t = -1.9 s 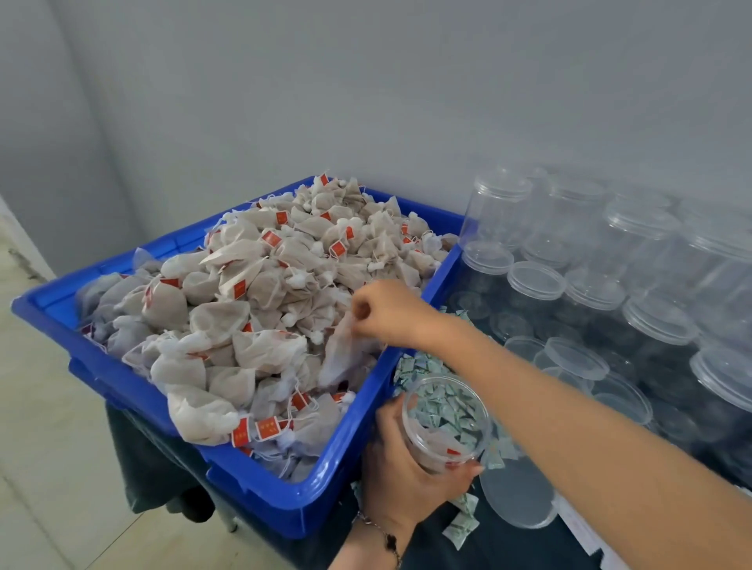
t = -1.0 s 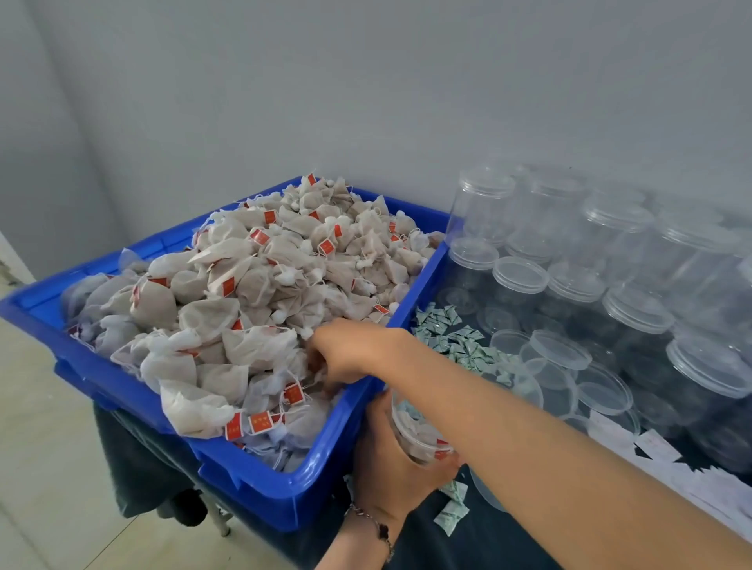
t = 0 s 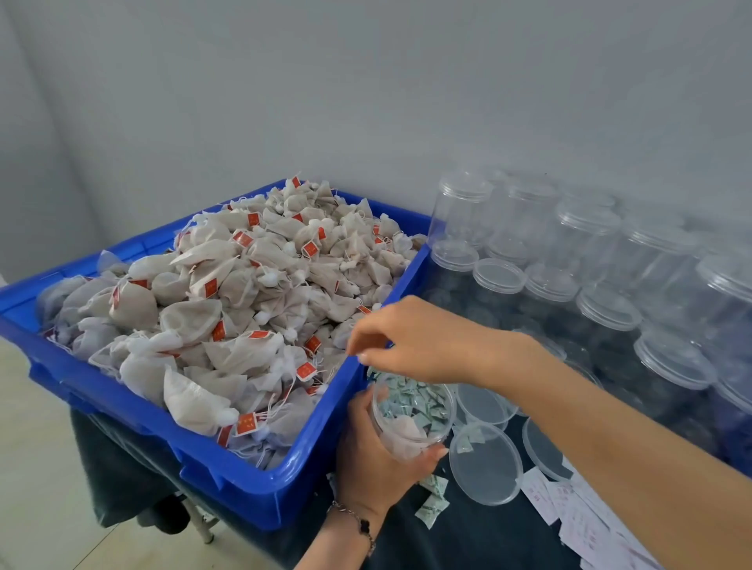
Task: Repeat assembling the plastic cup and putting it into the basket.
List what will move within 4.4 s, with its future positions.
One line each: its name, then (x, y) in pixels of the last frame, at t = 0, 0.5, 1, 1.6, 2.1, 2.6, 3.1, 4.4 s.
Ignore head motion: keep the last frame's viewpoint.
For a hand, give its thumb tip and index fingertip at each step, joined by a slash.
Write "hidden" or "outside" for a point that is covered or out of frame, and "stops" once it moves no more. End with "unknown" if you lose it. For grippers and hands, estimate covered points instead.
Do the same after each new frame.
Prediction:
clear plastic jar: (412, 417) (405, 426) (413, 413) (416, 381) (423, 365) (427, 353) stops
white tea bag with red tag: hidden (309, 363) (378, 342) (405, 386) (412, 372) (418, 361) (416, 359) hidden
white tea bag with red tag: hidden hidden hidden hidden hidden (388, 267) (447, 321) (422, 361)
left hand: (444, 450)/(387, 386) (448, 444)/(384, 383) (442, 454)/(384, 392) (463, 399)/(392, 355) unknown
right hand: (354, 351)/(339, 355) (315, 353)/(303, 343) (391, 304)/(383, 309) (422, 314)/(394, 328) (342, 312)/(351, 313) (402, 242)/(400, 245) (461, 286)/(453, 296) (372, 274)/(358, 278)

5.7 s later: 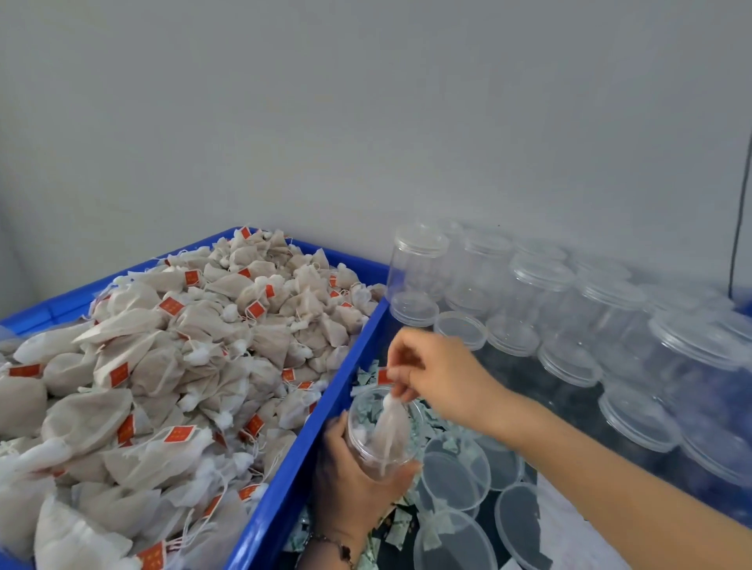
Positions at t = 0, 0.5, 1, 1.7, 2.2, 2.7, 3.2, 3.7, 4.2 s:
clear plastic jar: (383, 434) (381, 438) (474, 459) outside outside outside outside outside outside
white tea bag with red tag: (390, 428) (424, 439) (469, 454) outside outside outside outside outside outside
small green sachet: hidden hidden hidden hidden hidden (404, 436) outside outside outside
left hand: (418, 467)/(347, 422) (423, 481)/(352, 419) (534, 512)/(436, 415) outside outside outside outside/(448, 567) outside/(479, 539) outside/(477, 543)
right hand: (390, 366)/(387, 372) (369, 436)/(385, 454) (481, 399)/(442, 394) (410, 459)/(396, 448) (412, 453)/(394, 445) (411, 434)/(394, 425) outside outside outside

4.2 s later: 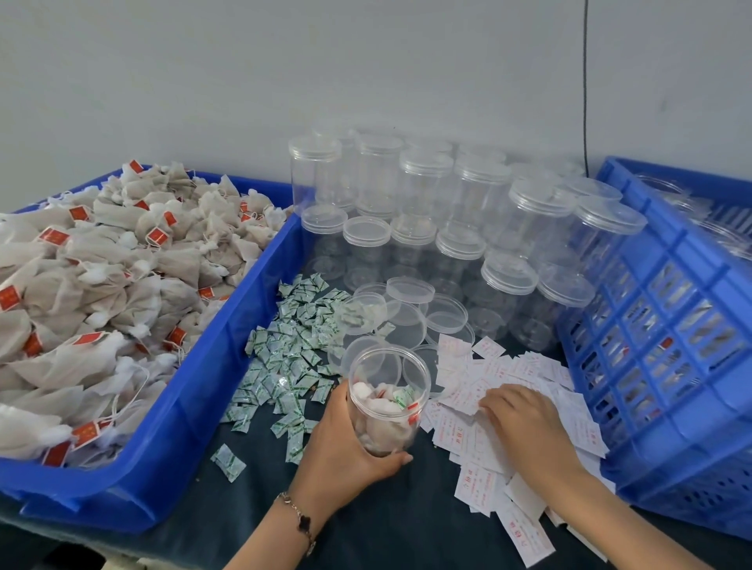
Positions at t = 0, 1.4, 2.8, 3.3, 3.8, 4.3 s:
clear plastic jar: (387, 401) (382, 409) outside outside outside outside
white paper slip with red print: (479, 397) (368, 391) hidden hidden hidden hidden
left hand: (413, 467)/(372, 376) (410, 461)/(369, 377) outside outside outside (610, 130)/(616, 128)
right hand: (486, 436)/(483, 420) (403, 380)/(373, 380) outside outside outside (710, 147)/(682, 161)

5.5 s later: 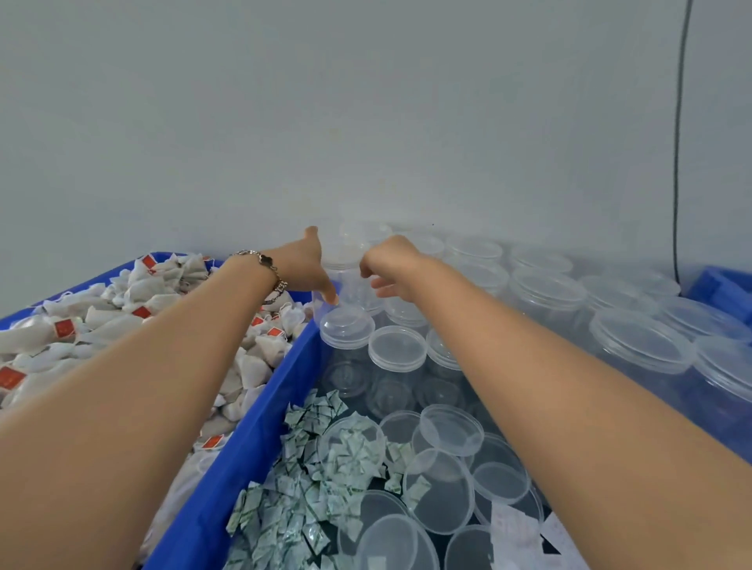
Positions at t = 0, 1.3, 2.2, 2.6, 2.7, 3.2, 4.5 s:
clear plastic jar: (342, 286) outside outside outside outside outside outside
clear round plastic lid: (341, 259) (450, 540) outside outside outside outside (418, 458)
left hand: (334, 299)/(310, 226) outside/(448, 505) outside outside outside outside (532, 516)/(441, 426)
right hand: (367, 272)/(368, 266) outside outside outside outside outside outside

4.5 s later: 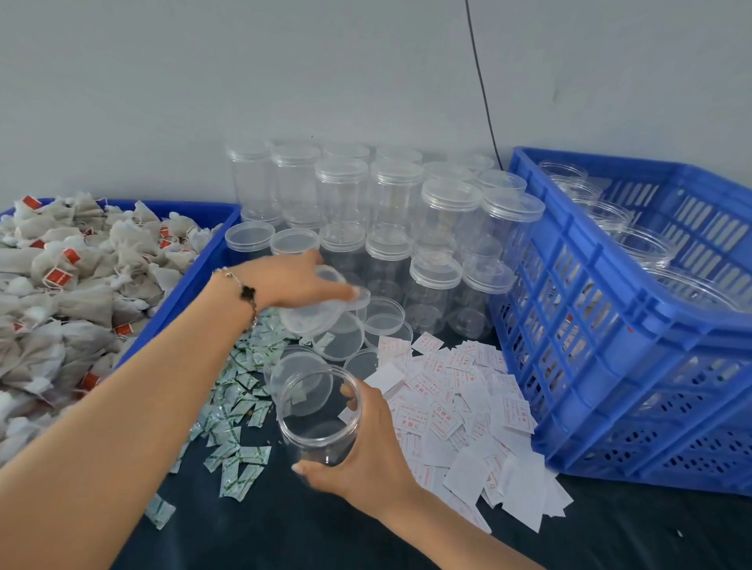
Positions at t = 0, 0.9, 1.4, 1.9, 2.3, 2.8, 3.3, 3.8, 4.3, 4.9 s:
clear plastic jar: (320, 421) (299, 385) (200, 388) (199, 369) (201, 376) (198, 369) (202, 371) stops
clear round plastic lid: (313, 308) (336, 271) stops
white tea bag with red tag: hidden hidden hidden hidden (122, 265) (160, 276) (201, 392) (201, 392) hidden hidden
white tea bag with red tag: hidden hidden hidden hidden hidden hidden (150, 288) (168, 266) (173, 376) (198, 388)
left hand: (366, 297)/(321, 276) (294, 385)/(291, 332) (235, 417)/(184, 355) (238, 393)/(178, 351) stops
right hand: (293, 473)/(335, 379) (256, 429)/(298, 331) (237, 422)/(203, 359) (146, 272)/(83, 262) (128, 266)/(126, 269) (151, 246)/(132, 251) (145, 274)/(144, 282) (151, 246)/(146, 238) (145, 335)/(150, 334) (122, 272)/(122, 277)

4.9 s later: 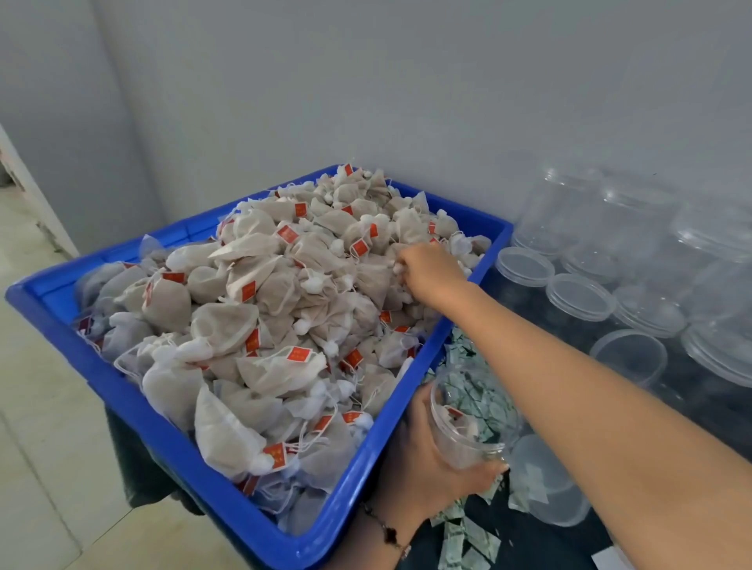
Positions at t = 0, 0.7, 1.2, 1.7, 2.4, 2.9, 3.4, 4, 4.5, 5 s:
clear plastic jar: (472, 417) (468, 416) (471, 417) (469, 417) (467, 415) (470, 413) (559, 565) (516, 533) stops
white tea bag with red tag: (398, 261) (474, 414) (472, 428) (473, 429) hidden hidden hidden hidden hidden hidden
white tea bag with red tag: hidden hidden (405, 333) (439, 297) (464, 388) (468, 415) (551, 566) (509, 529) stops
small green sachet: hidden hidden hidden hidden hidden hidden hidden hidden (501, 399) (529, 543)
left hand: (506, 471)/(446, 378) (504, 470)/(441, 382) (504, 469)/(436, 376) (506, 475)/(439, 380) (506, 470)/(440, 388) (508, 465)/(440, 378) outside/(515, 511) outside/(476, 482) outside/(475, 482) outside/(472, 478)
right hand: (408, 261)/(403, 264) (474, 359)/(473, 356) (406, 338)/(406, 331) (463, 264)/(453, 266) (489, 364)/(476, 369) (505, 371)/(463, 355) (546, 427)/(519, 428) (485, 443)/(491, 450) (497, 394)/(515, 400) (615, 506)/(593, 502)

